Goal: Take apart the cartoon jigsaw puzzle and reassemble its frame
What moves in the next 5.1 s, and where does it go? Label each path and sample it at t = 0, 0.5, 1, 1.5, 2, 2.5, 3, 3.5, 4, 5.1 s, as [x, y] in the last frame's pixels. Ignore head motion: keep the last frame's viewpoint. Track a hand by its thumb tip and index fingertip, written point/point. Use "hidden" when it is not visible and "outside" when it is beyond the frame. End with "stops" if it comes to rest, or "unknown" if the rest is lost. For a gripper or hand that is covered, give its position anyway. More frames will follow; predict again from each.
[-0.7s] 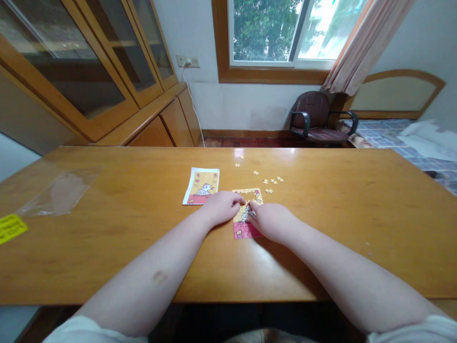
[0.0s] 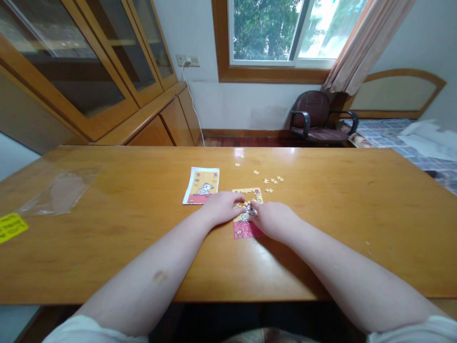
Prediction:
yellow jigsaw piece: [269, 191] [269, 191] [269, 191] [269, 191] [269, 191] [268, 189] [268, 190] [252, 203] [246, 205] [251, 217]
left hand: [244, 209]/[245, 203] [244, 208]/[245, 208] [244, 207]/[245, 207] [244, 207]/[245, 206] [241, 200]/[243, 201] [234, 192]/[235, 194] stops
right hand: [252, 215]/[254, 209] [251, 214]/[255, 214] [251, 214]/[252, 208] [253, 212]/[252, 205] [261, 202]/[261, 200] [273, 192]/[270, 195] [270, 192]/[270, 193] [253, 205]/[253, 205] [248, 209]/[249, 209] [252, 220]/[257, 224]

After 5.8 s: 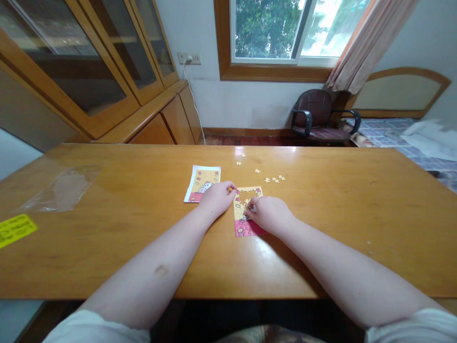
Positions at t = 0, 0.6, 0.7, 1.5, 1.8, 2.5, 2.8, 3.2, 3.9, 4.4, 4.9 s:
yellow jigsaw piece: [246, 208] [245, 203] [244, 203] [246, 201] [243, 203] [242, 197] stops
right hand: [247, 210]/[253, 210] [245, 206]/[250, 209] [245, 206]/[250, 209] [248, 202]/[248, 203] [244, 205]/[246, 202] [244, 198]/[243, 198] [245, 192]/[246, 193] [244, 193]/[243, 193] [244, 195]/[244, 194] [250, 194]/[245, 195] [250, 196]/[245, 198]

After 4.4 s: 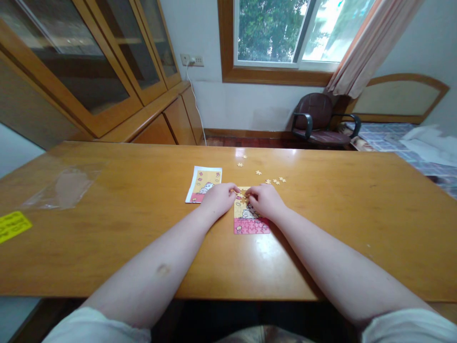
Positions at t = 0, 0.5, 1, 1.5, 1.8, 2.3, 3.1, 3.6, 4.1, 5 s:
yellow jigsaw piece: [268, 181] [268, 181] [269, 180] [268, 183] [266, 185] [243, 198] stops
right hand: [250, 196]/[246, 196] [251, 197]/[245, 199] [269, 183]/[268, 181] [268, 183]/[268, 184] [267, 186]/[268, 185] [245, 201]/[242, 201] [245, 199]/[243, 200] [244, 202]/[242, 204] [246, 200]/[247, 203] [247, 199]/[248, 203]

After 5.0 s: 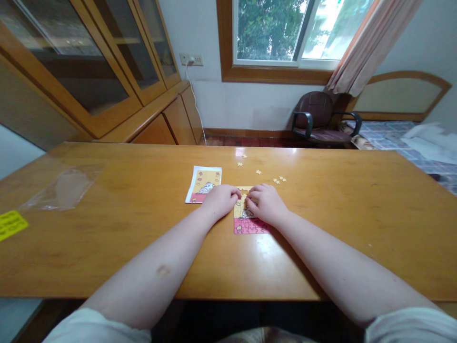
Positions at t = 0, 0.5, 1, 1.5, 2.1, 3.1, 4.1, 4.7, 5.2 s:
yellow jigsaw piece: [258, 171] [258, 171] [258, 171] [259, 175] [261, 180] [262, 179] [244, 190] stops
right hand: [248, 199]/[249, 202] [247, 200]/[248, 203] [250, 191]/[249, 192] [259, 181]/[257, 177] [268, 180]/[261, 180] [264, 181]/[262, 179] [245, 192]/[243, 191] stops

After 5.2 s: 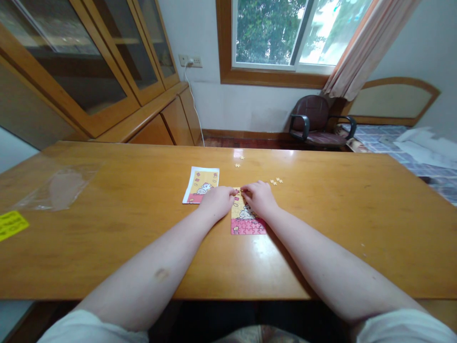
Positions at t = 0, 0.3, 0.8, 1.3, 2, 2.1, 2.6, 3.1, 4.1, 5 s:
yellow jigsaw piece: [273, 182] [273, 182] [273, 182] [271, 181] [268, 183] [264, 185] [247, 193] [252, 186] [248, 192] [246, 192]
right hand: [242, 193]/[241, 192] [242, 193]/[240, 195] [242, 198]/[238, 199] [273, 181]/[272, 179] [270, 185]/[270, 186] [265, 185]/[265, 185] [248, 195]/[247, 196] [254, 187]/[250, 185] [251, 194]/[252, 195] [247, 191]/[246, 193]

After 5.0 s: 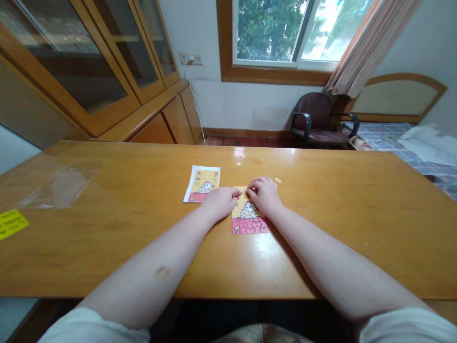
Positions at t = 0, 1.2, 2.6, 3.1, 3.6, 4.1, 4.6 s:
yellow jigsaw piece: [247, 191] [247, 192] [264, 184] stops
yellow jigsaw piece: [278, 180] [278, 180] [276, 179] [290, 189] [280, 192] [269, 197] [256, 198]
right hand: [248, 190]/[247, 192] [250, 193]/[245, 195] [278, 178]/[274, 176] [291, 192]/[288, 192] [285, 194]/[284, 198] [272, 200]/[271, 199] [257, 201]/[257, 201]

